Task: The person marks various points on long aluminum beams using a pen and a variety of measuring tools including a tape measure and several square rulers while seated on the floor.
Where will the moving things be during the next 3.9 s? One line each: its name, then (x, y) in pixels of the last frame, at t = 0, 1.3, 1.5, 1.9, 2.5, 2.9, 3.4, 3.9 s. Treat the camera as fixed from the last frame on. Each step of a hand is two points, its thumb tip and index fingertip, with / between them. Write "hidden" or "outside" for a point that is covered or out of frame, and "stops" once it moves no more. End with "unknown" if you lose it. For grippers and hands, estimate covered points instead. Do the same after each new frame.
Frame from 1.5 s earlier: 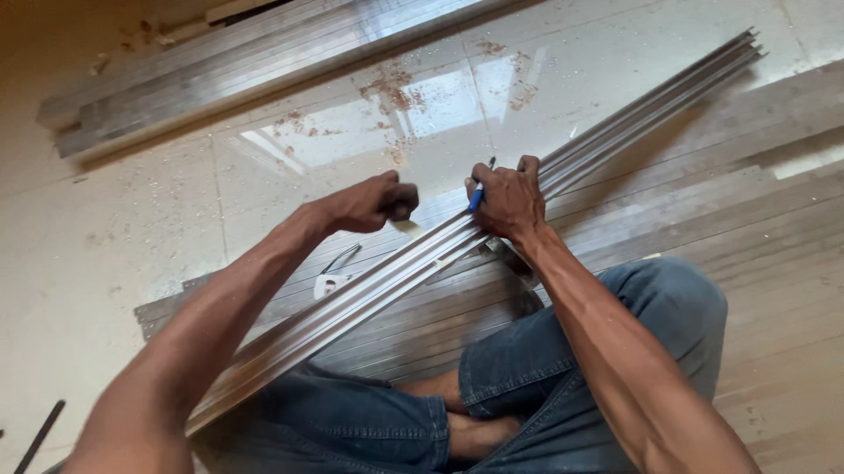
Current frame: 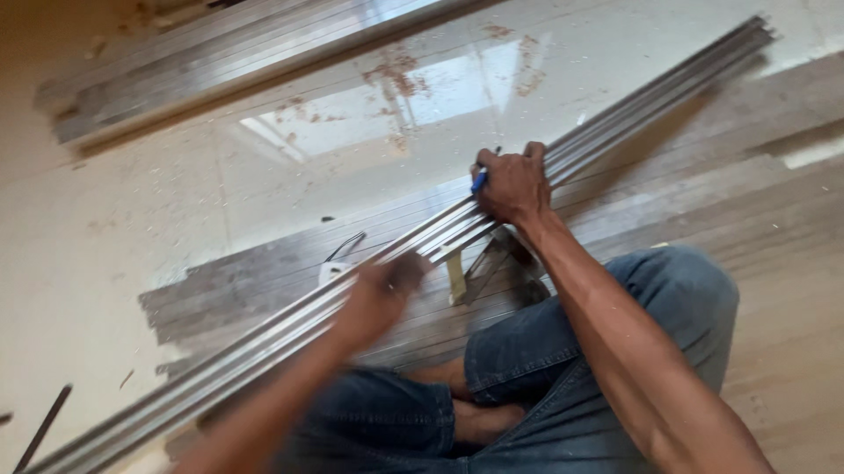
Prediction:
long aluminum beam: (402, 242) (379, 271) (384, 262) (389, 259) (389, 259) (384, 263) (370, 265) (367, 273)
long aluminum beam: (407, 253) (382, 285) (389, 275) (394, 273) (395, 273) (390, 276) (376, 278) (374, 286)
long aluminum beam: (413, 263) (388, 297) (395, 287) (400, 285) (401, 284) (397, 287) (383, 290) (380, 297)
strip of masking tape: (455, 274) (461, 281) (458, 280) (470, 305) (447, 277) (465, 321) (437, 354) (437, 339)
left hand: (423, 267)/(431, 262) (430, 277)/(436, 260) (434, 273)/(438, 262) (473, 280)/(450, 277) (458, 304)/(457, 299) (453, 321)/(444, 303) (423, 342)/(404, 319) (388, 331)/(362, 300)

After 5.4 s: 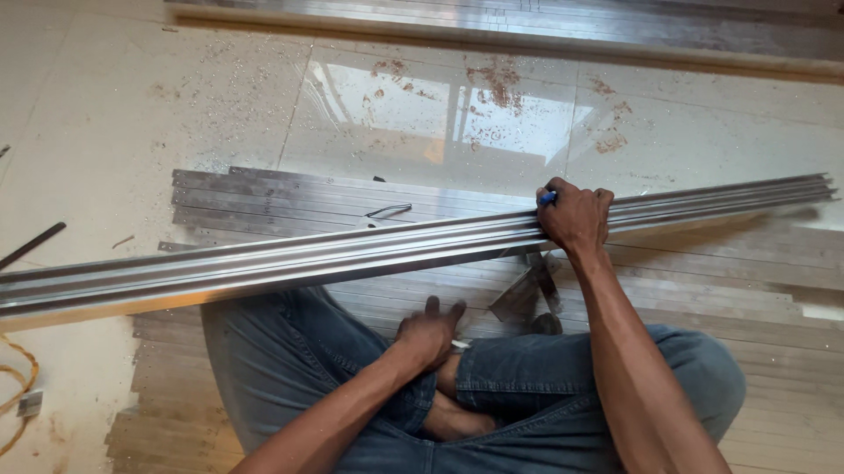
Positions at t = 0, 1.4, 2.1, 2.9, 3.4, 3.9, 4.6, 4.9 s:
long aluminum beam: (415, 229) (380, 228) (434, 131) (429, 126) (419, 113) (412, 113) (416, 103) (420, 100)
long aluminum beam: (417, 244) (361, 238) (424, 125) (397, 99) stops
long aluminum beam: (418, 257) (389, 259) (439, 161) (414, 139) stops
blue-capped marker pen: (550, 198) (558, 202) (531, 153) (522, 144) (534, 122) (533, 131) (541, 107) (534, 107)
left hand: (454, 338)/(462, 302) (289, 254)/(269, 210) (358, 167)/(358, 160) (364, 163)/(354, 150) (373, 141)/(357, 111) (367, 114)/(366, 102) (376, 128)/(363, 99) (380, 117)/(368, 99)
right hand: (545, 192)/(547, 199) (556, 201)/(554, 193) (505, 171)/(519, 131) (523, 162)/(513, 127) (526, 138)/(526, 120) (530, 133)/(527, 122) (536, 117)/(532, 102) (520, 120)/(524, 103)

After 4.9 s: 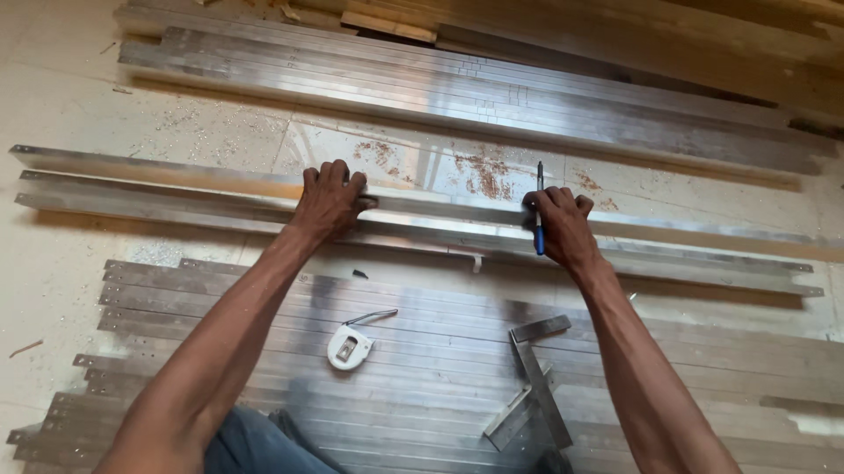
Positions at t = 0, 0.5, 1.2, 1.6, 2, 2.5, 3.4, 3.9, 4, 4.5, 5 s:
long aluminum beam: (429, 203) (409, 208) (427, 223) (427, 223) (427, 223) (427, 223) (427, 223) (427, 223) (427, 223) (418, 216) (425, 220)
long aluminum beam: (425, 224) (408, 220) (431, 232) stops
blue-capped marker pen: (539, 211) (526, 231) (486, 275) (486, 306) (509, 321) (571, 307) (530, 314) (503, 297) (523, 283) (550, 245) (487, 205)
small metal marking template: (516, 412) (516, 412) (516, 412) (516, 412) (516, 412) (516, 412) (493, 319) (466, 265) (455, 283) (501, 234) (450, 224)
curled scrap of masking tape: (476, 263) (476, 263) (476, 257) (473, 281) (476, 282) (344, 326) (116, 403) stops
left hand: (373, 205)/(360, 184) (377, 231)/(359, 200) (388, 248)/(366, 210) (386, 246)/(368, 210) (460, 262)/(464, 247) (41, 373)/(40, 365) (444, 368)/(462, 317) (457, 252)/(467, 258) (457, 260)/(468, 271) (401, 219)/(396, 209) (414, 209)/(396, 212)
right hand: (524, 222)/(528, 206) (516, 231)/(513, 220) (489, 273)/(491, 273) (488, 294)/(486, 292) (477, 306)/(482, 304) (562, 293)/(551, 274) (497, 316)/(494, 306) (476, 284)/(491, 250) (488, 285)/(502, 241) (527, 253)/(519, 230) (478, 214)/(463, 205)

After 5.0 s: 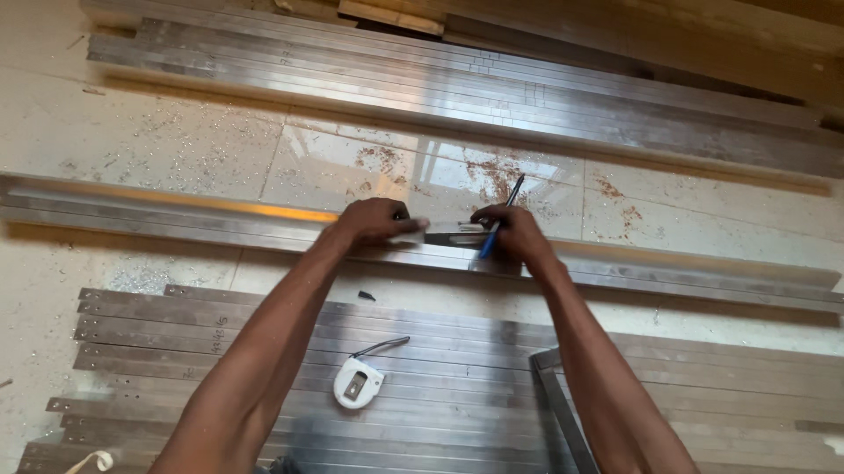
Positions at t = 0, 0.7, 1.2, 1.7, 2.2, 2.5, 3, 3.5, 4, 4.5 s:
long aluminum beam: (435, 233) (450, 243) (450, 285) (450, 285) (453, 286) stops
blue-capped marker pen: (501, 217) (534, 247) (520, 281) (522, 279) (524, 280) (606, 330) (547, 336) (546, 323) (551, 349) (530, 351)
small metal marking template: (462, 237) (478, 247) (472, 285) (475, 284) (476, 285) (490, 285) stops
left hand: (424, 222)/(402, 223) (435, 254)/(424, 225) (451, 299)/(435, 278) (456, 302)/(444, 276) (458, 303)/(447, 278) (465, 302)/(450, 278) (467, 305)/(458, 278) stops
right hand: (492, 226)/(476, 217) (509, 249)/(507, 233) (492, 289)/(489, 270) (492, 292)/(489, 273) (492, 294)/(492, 268) (588, 304)/(558, 268) (515, 314)/(504, 301) (510, 308)/(497, 299) (528, 324)/(518, 302) (514, 324)/(513, 307)

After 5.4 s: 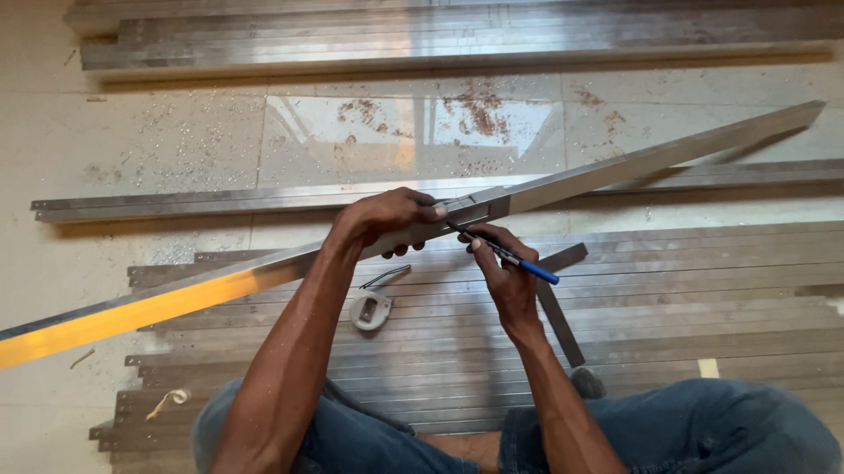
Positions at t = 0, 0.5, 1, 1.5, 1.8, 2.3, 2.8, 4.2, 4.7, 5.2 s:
long aluminum beam: (435, 224) (435, 224) (437, 223) (434, 224) (430, 224) (431, 225) (422, 198) (417, 158) stops
long aluminum beam: (429, 186) (429, 186) (429, 186) (429, 186) (429, 186) (429, 186) (429, 186) (391, 183) (384, 191) (431, 296)
blue-capped marker pen: (506, 255) (500, 251) (517, 255) (520, 251) (491, 255) (513, 255) (546, 254) (466, 174) (482, 179) (482, 265)
small metal marking template: (468, 209) (468, 211) (468, 209) (466, 211) (465, 210) (466, 210) (458, 189) (439, 176) (449, 180) (460, 272)
left hand: (447, 206)/(435, 229) (448, 206)/(437, 230) (444, 207)/(435, 226) (446, 208)/(433, 228) (445, 210)/(434, 229) (442, 210)/(435, 228) (438, 209)/(422, 199) (374, 182)/(369, 182) (381, 194)/(359, 192) (457, 280)/(421, 283)
right hand: (474, 242)/(467, 227) (468, 242)/(461, 231) (488, 235)/(486, 219) (494, 234)/(493, 222) (459, 244)/(455, 231) (496, 232)/(499, 217) (517, 228)/(519, 205) (450, 185)/(437, 160) (474, 197)/(471, 182) (467, 274)/(454, 250)

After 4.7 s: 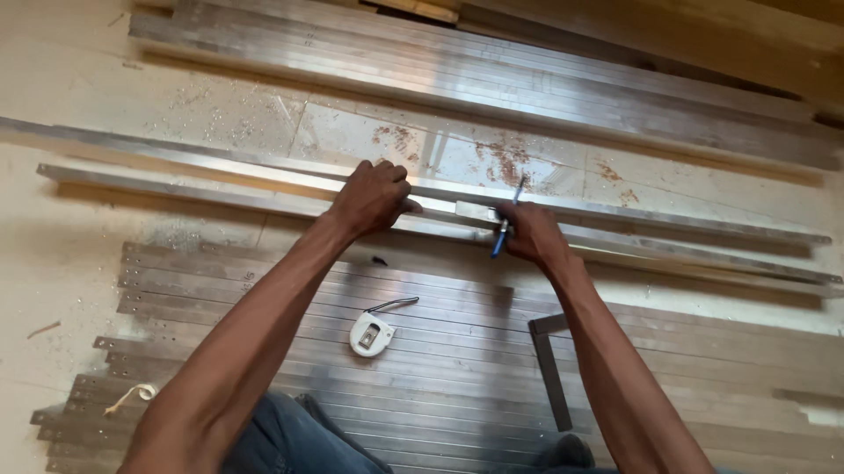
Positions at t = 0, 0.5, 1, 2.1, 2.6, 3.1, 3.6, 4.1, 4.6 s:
long aluminum beam: (435, 207) (461, 295) (450, 313) (447, 317) (447, 315) (444, 314) (445, 314) (437, 300) (432, 288)
blue-capped marker pen: (508, 217) (504, 292) (516, 304) (529, 350) (531, 349) (551, 353) (517, 373) (580, 321) (515, 267)
small metal marking template: (477, 212) (484, 295) (468, 310) (481, 311) (481, 311) (478, 311) (480, 308) (478, 296) (462, 287)
left hand: (417, 211)/(397, 204) (484, 301)/(442, 299) (455, 317)/(425, 332) (459, 323)/(428, 338) (459, 324)/(431, 337) (459, 322)/(429, 336) (460, 321)/(433, 328) (454, 314)/(435, 311) (452, 307)/(443, 281)
right hand: (497, 232)/(498, 217) (488, 298)/(481, 274) (485, 324)/(481, 294) (486, 331)/(483, 322) (487, 334)/(482, 324) (515, 330)/(508, 313) (494, 339)/(492, 325) (536, 306)/(534, 291) (477, 281)/(475, 279)

